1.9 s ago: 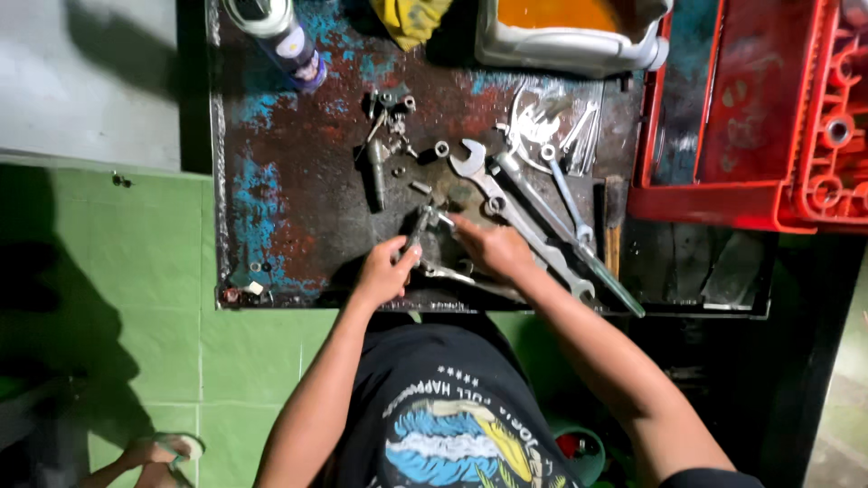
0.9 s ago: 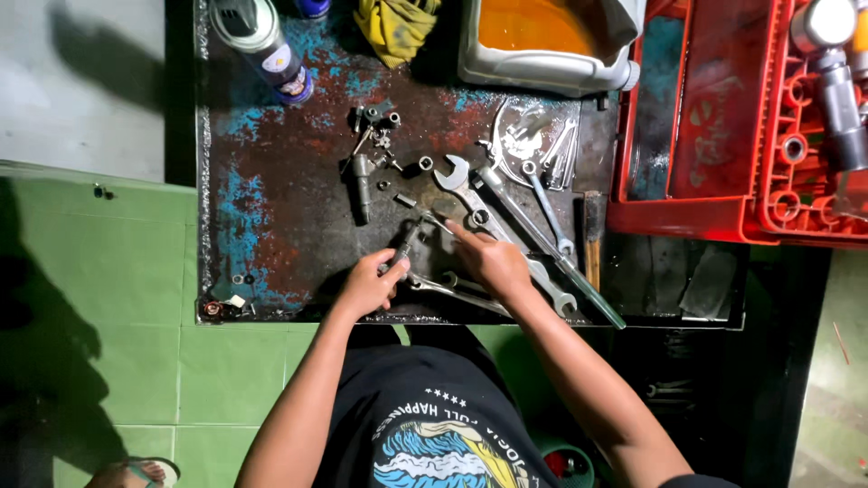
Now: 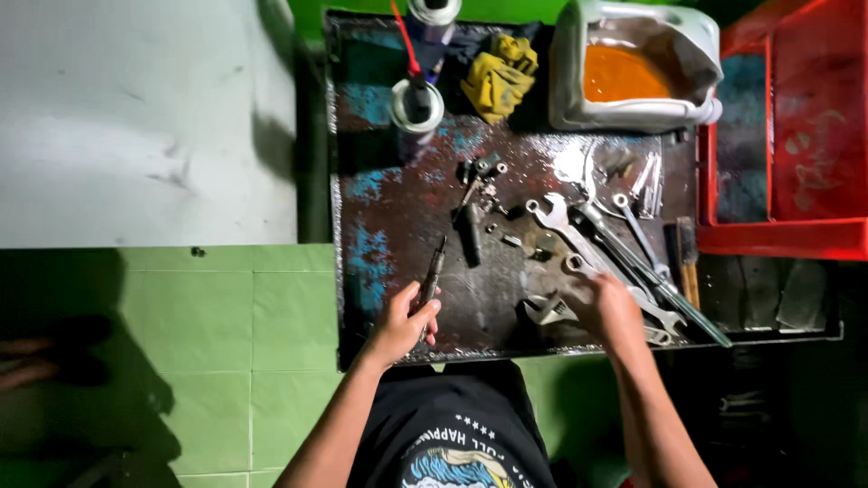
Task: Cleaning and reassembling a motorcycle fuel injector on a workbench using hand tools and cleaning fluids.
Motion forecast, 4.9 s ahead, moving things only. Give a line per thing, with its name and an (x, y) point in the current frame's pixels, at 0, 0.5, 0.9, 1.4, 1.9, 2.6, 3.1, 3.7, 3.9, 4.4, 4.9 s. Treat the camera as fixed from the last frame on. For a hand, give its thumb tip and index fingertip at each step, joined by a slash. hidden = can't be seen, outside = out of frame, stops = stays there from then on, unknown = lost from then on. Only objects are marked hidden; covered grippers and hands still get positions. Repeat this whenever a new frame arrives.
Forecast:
metal fuel injector body: (431, 281) (380, 288) (376, 268) (429, 273) (432, 257) (440, 267) (428, 250) (442, 247) (452, 296) (481, 240) (511, 223)
spray can with red straw: (416, 117) (381, 66) (364, 55) stops
left hand: (438, 302)/(440, 293) (388, 304)/(395, 297) (394, 294)/(389, 273) (427, 292)/(423, 299) (416, 278)/(418, 270) (427, 292)/(419, 290) (411, 255)/(411, 272) (435, 263)/(422, 276) (466, 263)/(459, 322) (485, 246)/(492, 250) (516, 232)/(509, 239)
right hand: (561, 300)/(568, 289) (350, 98)/(383, 47) (366, 150)/(385, 155) (484, 190)/(449, 223) (498, 187)/(455, 211) (509, 186)/(467, 219) (486, 173)/(456, 205) (493, 172)/(463, 202) (531, 179)/(488, 223) (634, 64)/(646, 51) (623, 114)/(617, 109)

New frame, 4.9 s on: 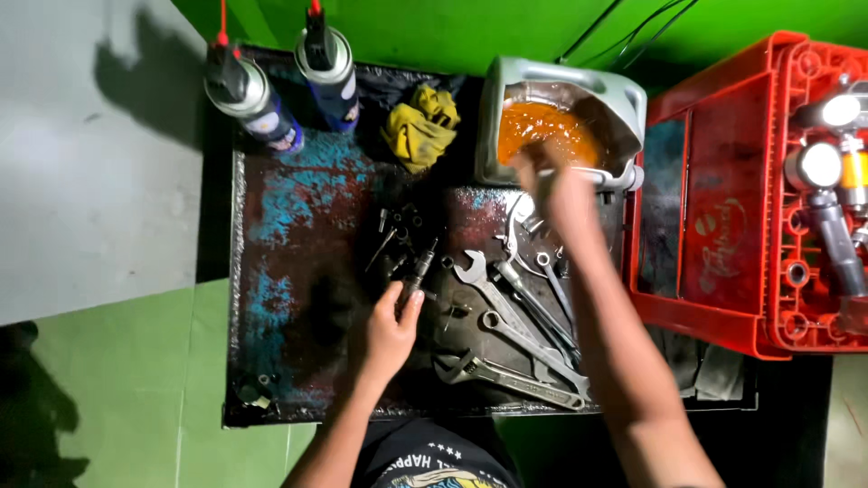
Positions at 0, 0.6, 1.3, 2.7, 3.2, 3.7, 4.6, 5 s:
metal fuel injector body: (414, 285) (337, 297) (329, 299) (326, 324) (328, 300) (336, 292) (343, 281) (336, 312)
left hand: (416, 296)/(411, 301) (343, 320)/(343, 323) (328, 326)/(327, 327) (342, 309)/(343, 326) (327, 309)/(344, 309) (342, 303)/(349, 297) (347, 295)/(347, 293) (360, 315)/(358, 307)
right hand: (529, 184)/(527, 176) (392, 230)/(354, 248) (370, 228)/(343, 253) (375, 209)/(338, 253) (329, 226)/(336, 239) (343, 272)/(361, 273) (386, 213)/(374, 230) (402, 220)/(360, 231)

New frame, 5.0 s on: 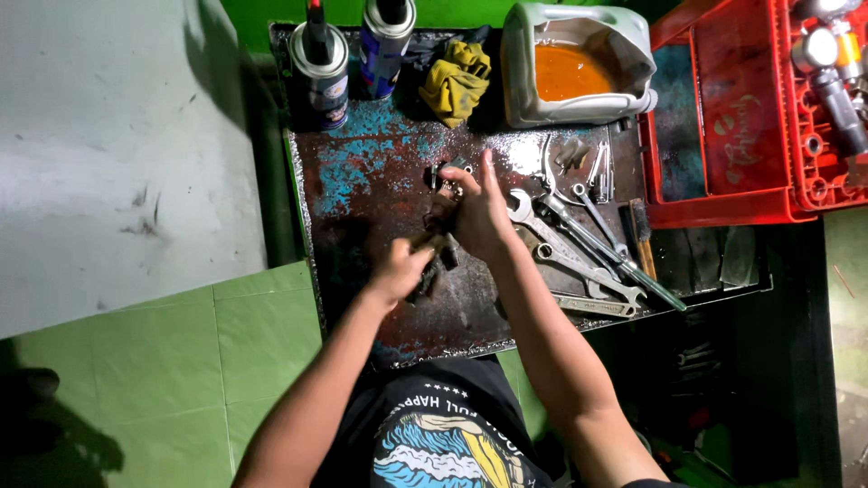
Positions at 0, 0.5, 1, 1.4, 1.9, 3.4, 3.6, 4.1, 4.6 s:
metal fuel injector body: (434, 253) (430, 234) (441, 255) (431, 242) (416, 268) (401, 234) (403, 227) (395, 229) (367, 270)
left hand: (458, 251)/(444, 251) (452, 234)/(445, 238) (449, 246)/(453, 254) (439, 241)/(446, 236) (427, 235)/(435, 264) (414, 240)/(409, 208) (413, 237)/(406, 204) (406, 244)/(396, 207) (370, 271)/(358, 238)
right hand: (492, 151)/(443, 175) (497, 140)/(445, 170) (486, 137)/(448, 183) (470, 131)/(437, 178) (458, 131)/(424, 191) (407, 210)/(415, 195) (417, 202)/(400, 178) (426, 179)/(413, 156) (398, 189)/(406, 178)

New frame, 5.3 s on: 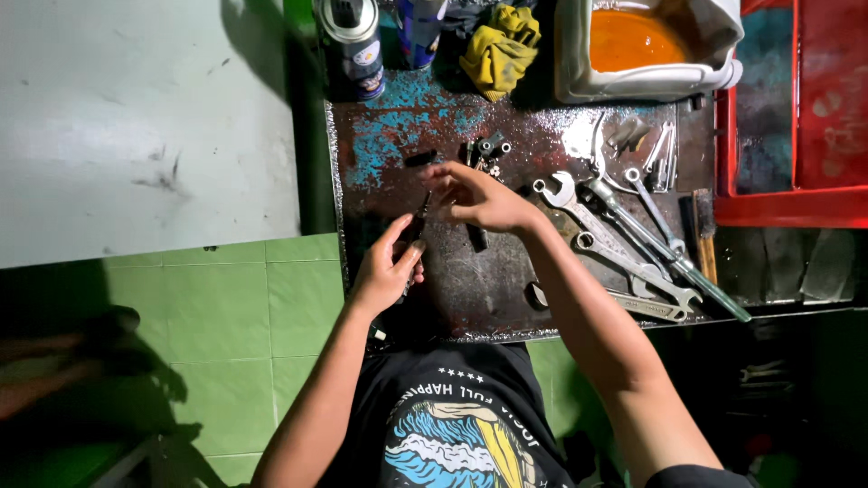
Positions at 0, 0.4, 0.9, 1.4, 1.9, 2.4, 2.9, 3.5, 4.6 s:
metal fuel injector body: (412, 237) (417, 240) (401, 223) (407, 181) (406, 178) (407, 172) (406, 178) (405, 180) (439, 209)
small injector nozzle tip: hidden (442, 215) (438, 195) (433, 185) (433, 180) (439, 189) (442, 184) (447, 169) (433, 170)
left hand: (421, 245)/(414, 215) (419, 255)/(417, 235) (411, 233)/(408, 225) (423, 170)/(419, 175) (424, 167)/(421, 170) (421, 168)/(417, 172) (415, 170)/(412, 178) (416, 181)/(417, 174) (442, 219)/(436, 204)
right hand: (439, 215)/(421, 177) (442, 235)/(432, 218) (440, 204)/(440, 187) (424, 189)/(432, 178) (427, 191)/(434, 173) (431, 196)/(438, 180) (437, 190)/(446, 180) (440, 177)/(449, 162) (457, 200)/(455, 192)

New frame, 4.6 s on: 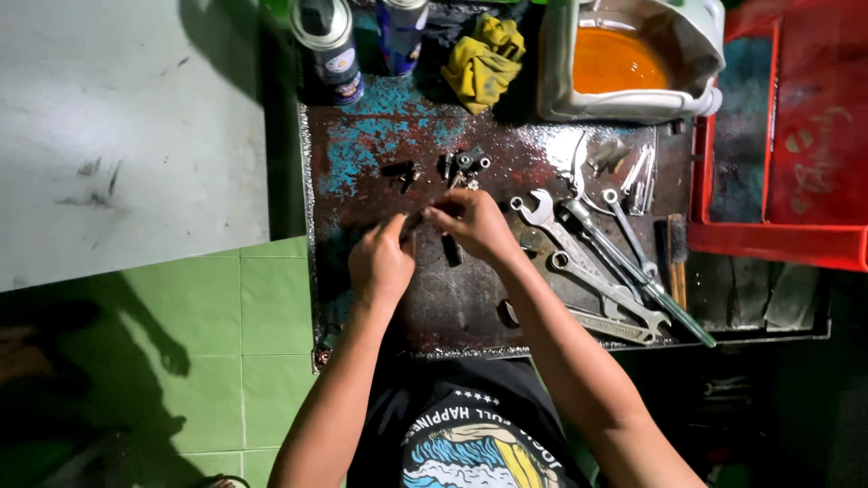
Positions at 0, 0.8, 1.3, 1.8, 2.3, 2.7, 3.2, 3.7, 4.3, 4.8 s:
metal fuel injector body: (408, 226) (375, 232) (368, 219) (380, 223) (380, 255) (406, 241) (420, 219) (441, 238) (438, 273) (492, 278)
left hand: (411, 237)/(406, 220) (373, 237)/(374, 233) (366, 224)/(366, 219) (376, 229)/(375, 223) (394, 239)/(398, 243) (418, 222)/(419, 224) (391, 222)/(395, 226) (404, 218)/(401, 208) (390, 231)/(395, 220) (431, 270)/(443, 256)
right hand: (427, 218)/(426, 209) (400, 228)/(403, 228) (401, 193)/(403, 187) (401, 213)/(407, 197) (396, 192)/(397, 187) (412, 274)/(407, 220) (414, 221)/(426, 207) (441, 245)/(457, 232) (431, 280)/(444, 261) (522, 281)/(522, 266)

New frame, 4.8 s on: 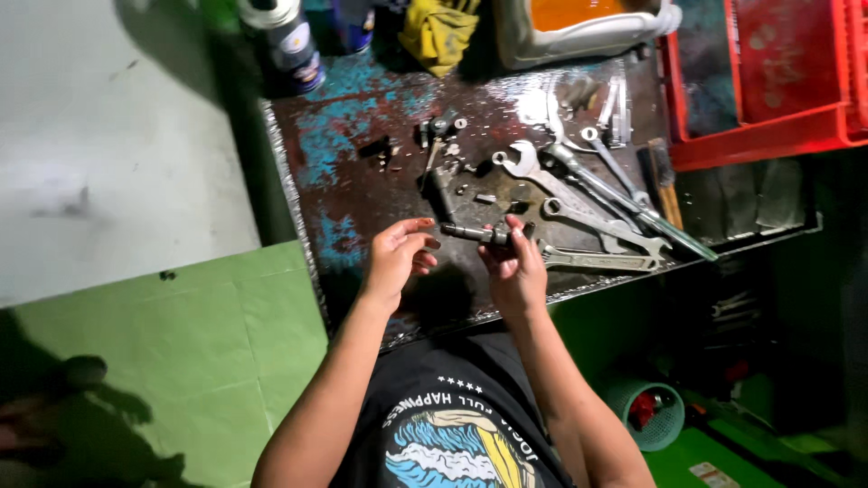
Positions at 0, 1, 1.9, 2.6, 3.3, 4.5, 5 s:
metal fuel injector body: (484, 236) (564, 80) (601, 15) (583, 10) (581, 3) (571, 13) (572, 19)
left hand: (423, 240)/(431, 223) (580, 92)/(573, 84) outside/(617, 3) (588, 14)/(571, 10) (590, 6)/(577, 0) (582, 9)/(572, 16) (581, 11)/(560, 25)
right hand: (515, 231)/(511, 217) outside outside outside outside (637, 50)/(631, 39) outside

